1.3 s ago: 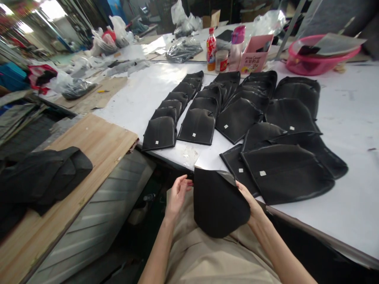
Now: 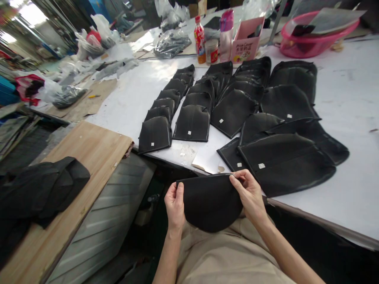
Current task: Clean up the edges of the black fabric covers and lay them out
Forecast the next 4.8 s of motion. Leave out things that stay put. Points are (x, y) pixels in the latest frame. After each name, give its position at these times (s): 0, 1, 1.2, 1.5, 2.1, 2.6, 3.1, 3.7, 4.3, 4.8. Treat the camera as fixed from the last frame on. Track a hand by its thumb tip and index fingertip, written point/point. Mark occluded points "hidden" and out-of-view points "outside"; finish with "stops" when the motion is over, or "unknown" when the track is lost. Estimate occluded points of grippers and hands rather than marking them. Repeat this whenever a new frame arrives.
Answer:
black fabric cover: (210, 202) (210, 198) (210, 200) (212, 195) (216, 199) (213, 198) (214, 204) (214, 205) (218, 206) (218, 207)
left hand: (181, 184)/(184, 188) (182, 185)/(184, 189) (180, 185)/(184, 184) (185, 184)/(184, 175) (209, 189)/(213, 190) (203, 187)/(207, 191) (212, 186)/(209, 197) (212, 188)/(210, 194) (217, 192)/(215, 198) (217, 190)/(215, 197)
right hand: (231, 176)/(234, 179) (228, 177)/(233, 181) (228, 177)/(232, 181) (224, 182)/(231, 185) (219, 189)/(227, 186) (221, 190)/(223, 192) (218, 194)/(220, 196) (220, 194)/(220, 195) (220, 192)/(220, 186) (220, 190)/(222, 186)

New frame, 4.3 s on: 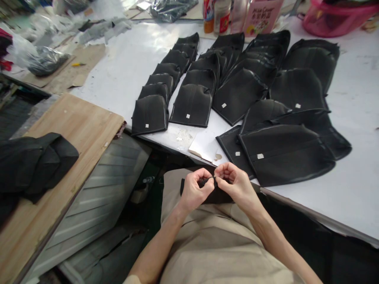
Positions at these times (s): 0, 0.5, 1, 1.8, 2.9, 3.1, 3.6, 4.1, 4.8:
black fabric cover: (212, 192) (213, 194) (214, 194) (213, 193) (205, 186) stops
left hand: (212, 179)/(210, 185) (212, 177)/(210, 184) (213, 177)/(209, 184) (210, 178)/(209, 184) (192, 171)/(188, 180) (186, 172)/(182, 181) (186, 171)/(184, 178) (189, 173)/(189, 180) (191, 175)/(181, 179)
right hand: (216, 179)/(216, 174) (216, 178)/(219, 174) (216, 178)/(218, 174) (216, 180)/(218, 184) (218, 182)/(223, 184) (222, 181)/(228, 185) (222, 175)/(228, 179) (212, 177)/(215, 182) (214, 180)/(222, 183)

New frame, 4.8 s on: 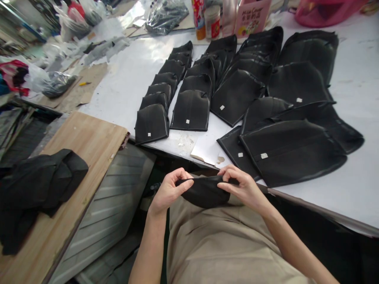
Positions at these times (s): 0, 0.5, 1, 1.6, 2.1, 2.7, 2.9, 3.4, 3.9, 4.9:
black fabric cover: (207, 191) (207, 191) (206, 191) (209, 186) (210, 188) (216, 186) (218, 187) (220, 190) (222, 190) (218, 189)
left hand: (194, 180)/(184, 185) (193, 181)/(183, 187) (190, 182)/(182, 187) (207, 180)/(204, 187) (211, 179)/(208, 184) (213, 182)/(208, 187) (214, 184)/(209, 189) (217, 184)/(213, 188) (215, 181)/(214, 186) (223, 189)/(218, 190)
right hand: (218, 184)/(226, 186) (222, 176)/(229, 184) (219, 177)/(226, 184) (214, 184)/(221, 186) (216, 183)/(216, 188) (214, 180)/(215, 176) (217, 181)/(214, 174) (218, 181)/(217, 174) (219, 190)/(223, 186) (221, 184)/(224, 187)

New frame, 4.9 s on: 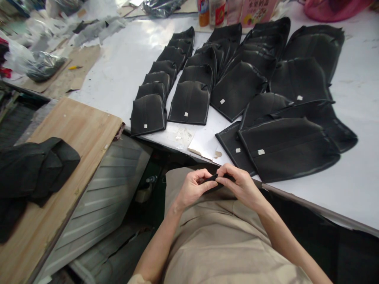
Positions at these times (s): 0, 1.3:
black fabric cover: (214, 183) (196, 185)
left hand: (219, 183)/(214, 184) (181, 177)/(178, 187)
right hand: (217, 178)/(221, 181) (212, 179)/(211, 173)

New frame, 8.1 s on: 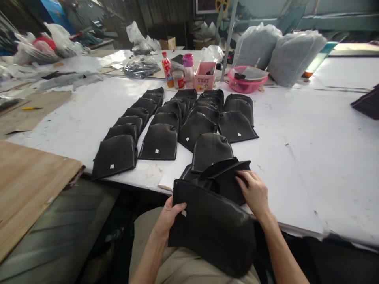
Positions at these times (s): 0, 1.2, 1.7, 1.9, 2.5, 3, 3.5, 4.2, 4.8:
large black fabric cover with sticker: (213, 225) (182, 239) (182, 220) (177, 223) (182, 228) (178, 227) (171, 233) (167, 226) (166, 227)
large black fabric cover with sticker: (230, 177) (246, 178) (244, 180) stops
left hand: (188, 203)/(187, 196) (161, 218)/(161, 210) (160, 224)/(158, 210) (152, 225)/(151, 212) (161, 242)/(163, 208) (146, 243)/(159, 230) (128, 217)/(139, 218) (126, 223)/(132, 231) (126, 223)/(130, 236)
right hand: (237, 176)/(236, 175) (239, 159)/(238, 162) (217, 188)/(215, 172) (200, 205)/(202, 198) (193, 218)/(202, 217) (192, 204)/(198, 203) (186, 201)/(190, 198) (190, 199)/(193, 201) (190, 202)/(191, 201)

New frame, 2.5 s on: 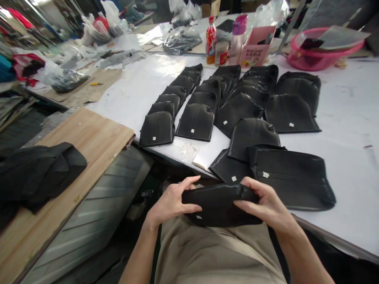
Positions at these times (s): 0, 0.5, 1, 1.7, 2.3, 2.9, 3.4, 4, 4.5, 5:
large black fabric cover with sticker: (220, 204) (217, 203) (208, 205) (205, 199) (204, 199) (204, 198) (205, 199) (207, 200) (210, 201) (221, 204)
left hand: (199, 209)/(201, 182) (192, 206)/(198, 199) (172, 182)/(179, 186) (170, 187)/(173, 194) (171, 186)/(172, 197) (169, 187)/(171, 197) (169, 189)/(172, 196) (170, 190)/(173, 195) (172, 192)/(177, 190) (210, 198)/(207, 197)
right hand: (235, 199)/(244, 201) (232, 186)/(237, 187) (226, 182)/(227, 180) (230, 181)/(231, 184) (229, 184)/(229, 184) (232, 180)/(235, 187) (233, 179)/(237, 188) (235, 182)/(238, 190) (237, 181)/(242, 193) (230, 188)/(234, 195)

